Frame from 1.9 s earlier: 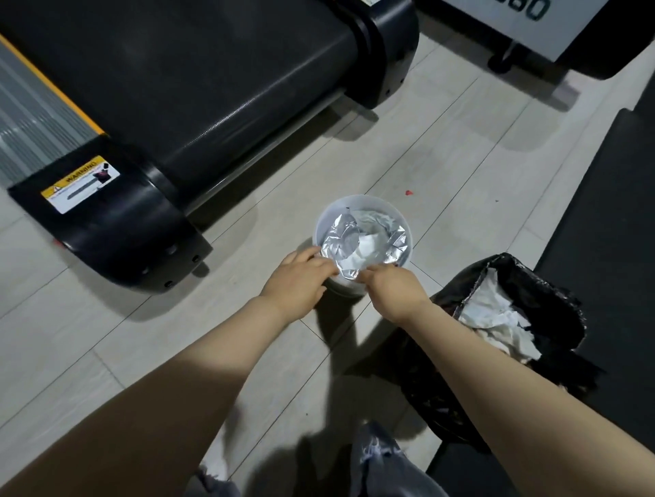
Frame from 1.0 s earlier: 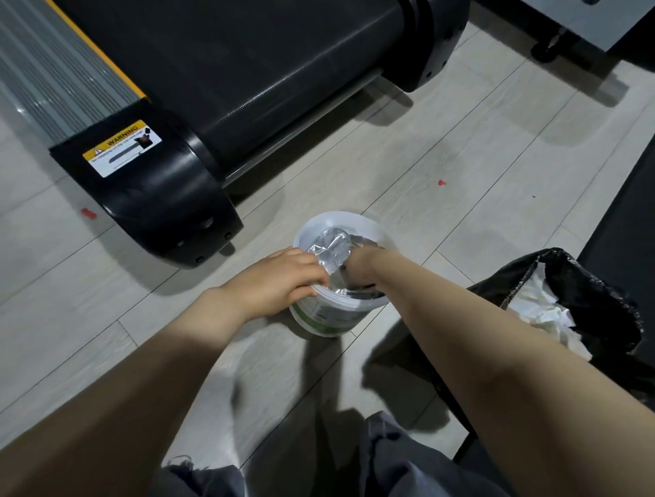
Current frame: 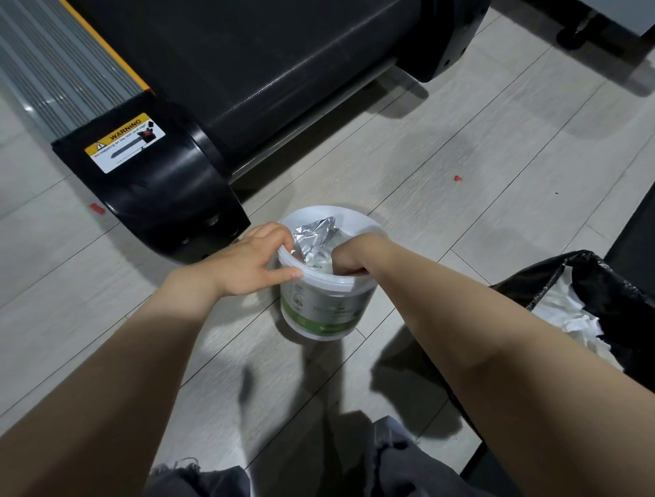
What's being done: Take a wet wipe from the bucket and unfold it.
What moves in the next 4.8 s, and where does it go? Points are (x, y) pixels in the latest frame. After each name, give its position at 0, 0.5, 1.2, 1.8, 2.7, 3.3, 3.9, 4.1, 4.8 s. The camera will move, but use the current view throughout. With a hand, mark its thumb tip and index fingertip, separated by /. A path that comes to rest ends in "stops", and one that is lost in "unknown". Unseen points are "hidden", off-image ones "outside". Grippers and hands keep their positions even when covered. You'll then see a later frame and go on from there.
white plastic wipe bucket: (330, 275) (334, 274) (337, 279) (324, 269) (306, 317) stops
white wet wipe: hidden hidden hidden (327, 250) (342, 237) (337, 220) (342, 220) (356, 217) (308, 246)
left hand: (300, 277)/(290, 256) (309, 268)/(304, 252) (306, 287)/(299, 267) (292, 288)/(279, 272) (318, 242)/(315, 229) (329, 229)/(329, 227) (294, 213)/(298, 217) (271, 203)/(281, 198) (300, 222)/(311, 214)
right hand: (339, 276)/(346, 277) (341, 275)/(344, 272) (337, 295)/(337, 298) (343, 245)/(347, 255) (357, 230)/(356, 232) (340, 234)/(327, 237) (396, 208)/(394, 218) (437, 198)/(435, 201) (322, 230)/(329, 231)

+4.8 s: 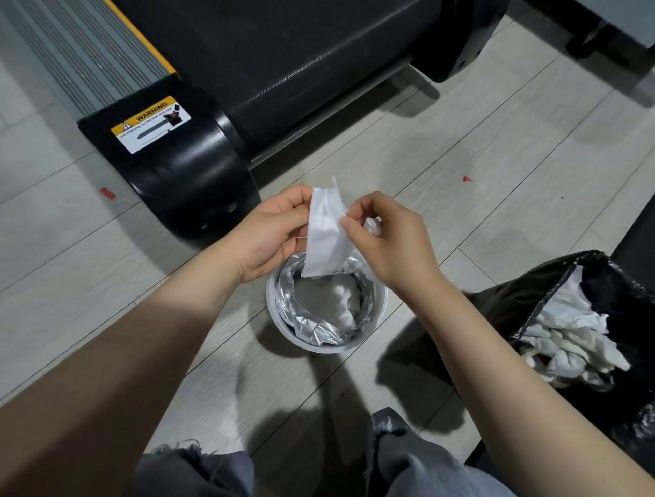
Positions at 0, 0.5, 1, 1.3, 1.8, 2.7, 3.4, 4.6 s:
white plastic wipe bucket: (326, 302) (326, 302) (326, 302) (326, 302) (326, 302) (326, 292) (413, 209) (426, 174)
white wet wipe: (330, 234) (331, 245) (342, 259) (347, 269) (376, 241) (444, 249) (581, 252) (587, 281)
left hand: (322, 210)/(334, 203) (330, 216)/(327, 219) (328, 228)/(338, 234) (345, 246)/(347, 246) (310, 252)/(312, 259) (283, 340)/(311, 315) (430, 212)/(420, 211) (487, 202)/(499, 192)
right hand: (345, 219)/(352, 220) (334, 225)/(339, 229) (354, 237)/(361, 246) (347, 251)/(354, 259) (406, 226)/(417, 227) (464, 201)/(459, 206) (635, 196)/(619, 195) (626, 219)/(619, 225)

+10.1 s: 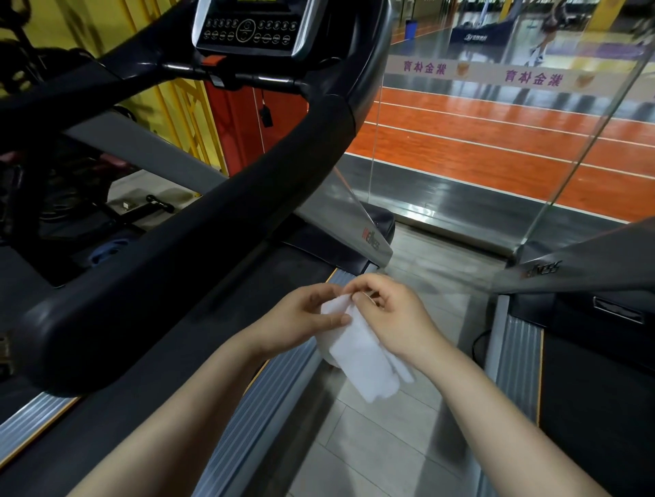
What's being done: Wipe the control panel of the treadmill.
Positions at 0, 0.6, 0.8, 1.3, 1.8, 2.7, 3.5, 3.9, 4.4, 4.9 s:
white wet wipe: (360, 348) (358, 344) (362, 346) (319, 358) (95, 406) (119, 146) (215, 30) (235, 10) outside outside
left hand: (351, 316)/(357, 304) (350, 334)/(365, 300) (347, 331)/(355, 301) (243, 371)/(248, 347) outside (21, 167)/(35, 147) (144, 49)/(162, 36) (177, 35)/(190, 24) outside outside
right hand: (356, 293)/(343, 295) (360, 351)/(348, 311) (370, 355)/(352, 335) (316, 337)/(309, 325) (82, 392)/(108, 390) (115, 138)/(135, 137) (214, 26)/(221, 24) (235, 12)/(239, 3) outside outside

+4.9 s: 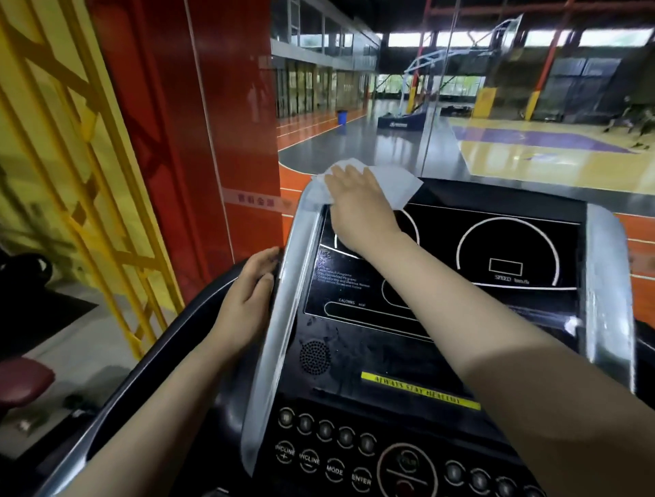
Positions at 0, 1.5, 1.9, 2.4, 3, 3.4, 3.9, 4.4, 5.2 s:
white wet wipe: (372, 184) (370, 200) (352, 296) (386, 305) (421, 312) (480, 205) (544, 202) (568, 256) (582, 459)
left hand: (273, 273)/(281, 251) (289, 254)/(290, 220) (290, 257)/(292, 217) (315, 263)/(317, 219) (319, 270)/(333, 235) (376, 287)/(393, 253) (428, 297)/(448, 259) (451, 306)/(466, 264) (421, 375)/(433, 324)
right hand: (343, 201)/(330, 171) (356, 211)/(358, 181) (334, 321)/(339, 285) (336, 344)/(359, 294) (396, 332)/(394, 299) (465, 197)/(479, 167) (512, 205)/(538, 174) (539, 270)/(570, 239) outside/(579, 443)

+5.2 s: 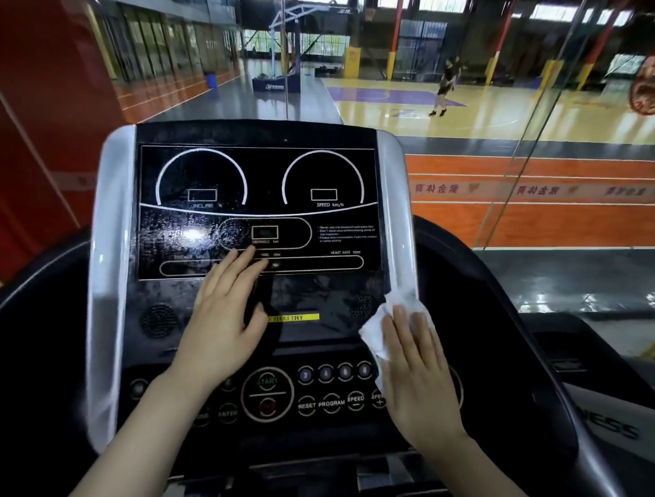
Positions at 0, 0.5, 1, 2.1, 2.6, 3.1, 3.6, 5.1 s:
white wet wipe: (394, 330) (292, 298) (259, 319) (208, 364) (397, 326) (382, 181) (375, 392) (121, 430)
left hand: (260, 304)/(266, 257) (85, 341)/(80, 287) (94, 356)/(84, 308) (147, 353)/(149, 299) (303, 337)/(318, 305) (313, 328)/(325, 296) (274, 351)/(287, 319) (48, 427)/(81, 393)
right hand: (386, 361)/(392, 320) (282, 320)/(271, 285) (246, 355)/(252, 309) (224, 359)/(226, 356) (406, 356)/(407, 319) (387, 218)/(390, 180) (411, 419)/(376, 382) (156, 439)/(130, 402)

